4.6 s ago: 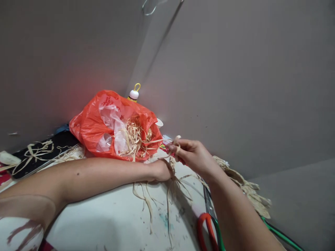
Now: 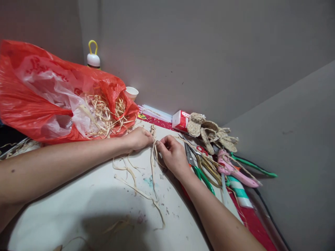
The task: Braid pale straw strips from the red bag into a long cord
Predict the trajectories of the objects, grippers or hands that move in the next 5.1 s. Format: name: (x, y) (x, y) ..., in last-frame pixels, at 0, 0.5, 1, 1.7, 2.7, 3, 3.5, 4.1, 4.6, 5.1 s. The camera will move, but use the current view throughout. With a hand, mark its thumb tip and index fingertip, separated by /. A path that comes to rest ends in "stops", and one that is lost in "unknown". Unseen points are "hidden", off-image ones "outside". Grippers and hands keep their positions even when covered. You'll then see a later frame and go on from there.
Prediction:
left hand: (155, 141)/(151, 145) (154, 141)/(151, 147) (153, 141)/(151, 148) (158, 141)/(152, 145) (159, 139)/(151, 144) (158, 141)/(151, 146) (150, 145)/(150, 150) (153, 150)/(155, 151) (154, 136)/(154, 141) (153, 143)/(152, 148)
right hand: (159, 142)/(161, 148) (156, 143)/(161, 151) (156, 143)/(156, 149) (155, 144)/(152, 149) (155, 138)/(161, 147) (155, 139)/(164, 147) (152, 142)/(154, 147) (151, 141)/(157, 148) (154, 141)/(157, 145) (154, 144)/(156, 149)

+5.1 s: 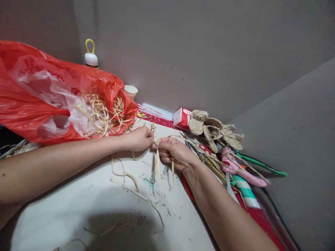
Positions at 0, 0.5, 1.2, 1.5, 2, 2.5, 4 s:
left hand: (152, 142)/(151, 147) (155, 144)/(153, 148) (154, 142)/(150, 143) (156, 142)/(153, 144) (157, 140)/(153, 142) (157, 139)/(155, 144) (155, 152)/(159, 152)
right hand: (153, 143)/(156, 148) (152, 147)/(157, 152) (153, 149)/(151, 158) (150, 153)/(149, 153) (163, 134)/(161, 139) (155, 139)/(157, 146) (152, 144)/(162, 149)

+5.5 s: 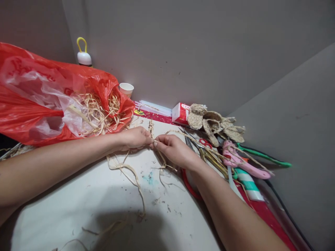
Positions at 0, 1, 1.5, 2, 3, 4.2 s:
loose pale straw strip: (137, 185) (137, 185) (137, 185) (137, 185) (137, 185) (108, 158)
left hand: (154, 142)/(152, 147) (156, 138)/(149, 139) (157, 139)/(156, 143) (157, 141)/(157, 146) (154, 143)/(154, 148) (125, 125)/(120, 128)
right hand: (153, 144)/(156, 150) (155, 148)/(153, 151) (153, 156)/(168, 178) (151, 135)/(158, 146) (149, 136)/(157, 148) (155, 143)/(167, 145)

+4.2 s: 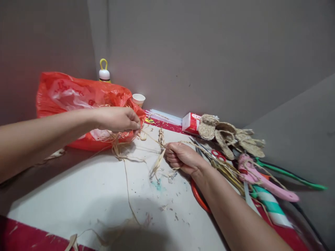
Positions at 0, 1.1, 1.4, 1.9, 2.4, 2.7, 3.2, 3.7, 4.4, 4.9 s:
loose pale straw strip: (125, 159) (106, 170) (103, 165) (141, 159) (146, 160) (144, 162) hidden hidden hidden hidden
left hand: (138, 132)/(134, 135) (115, 169)/(112, 168) (131, 154)/(133, 154) (159, 146)/(161, 147) (165, 148)/(161, 147) (161, 148)/(160, 147) (162, 147)/(158, 148) (156, 148)/(157, 149) (162, 157)/(163, 151) (160, 144)/(159, 149)
right hand: (164, 150)/(176, 153) (162, 150)/(175, 154) (162, 148)/(175, 153) (164, 150)/(175, 153) (164, 149)/(174, 153) (164, 149)/(173, 153) (163, 150)/(171, 153) (158, 151)/(166, 156) (159, 150)/(168, 156) (160, 149)/(163, 155)

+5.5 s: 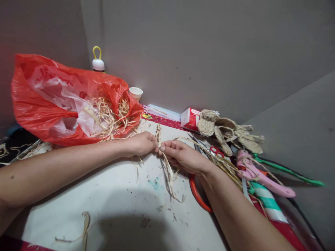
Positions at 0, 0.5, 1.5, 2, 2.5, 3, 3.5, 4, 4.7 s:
left hand: (159, 147)/(159, 153) (161, 149)/(159, 152) (162, 146)/(159, 150) (161, 144)/(156, 147) (162, 149)/(157, 152) (153, 151)/(153, 156) (156, 155)/(157, 154) (156, 150)/(153, 156) (154, 149)/(153, 155)
right hand: (158, 148)/(161, 155) (160, 150)/(165, 158) (155, 160)/(152, 164) (175, 135)/(176, 147) (156, 144)/(162, 152) (154, 148)/(158, 155) (156, 148)/(168, 153) (155, 150)/(163, 152) (155, 153)/(159, 156)

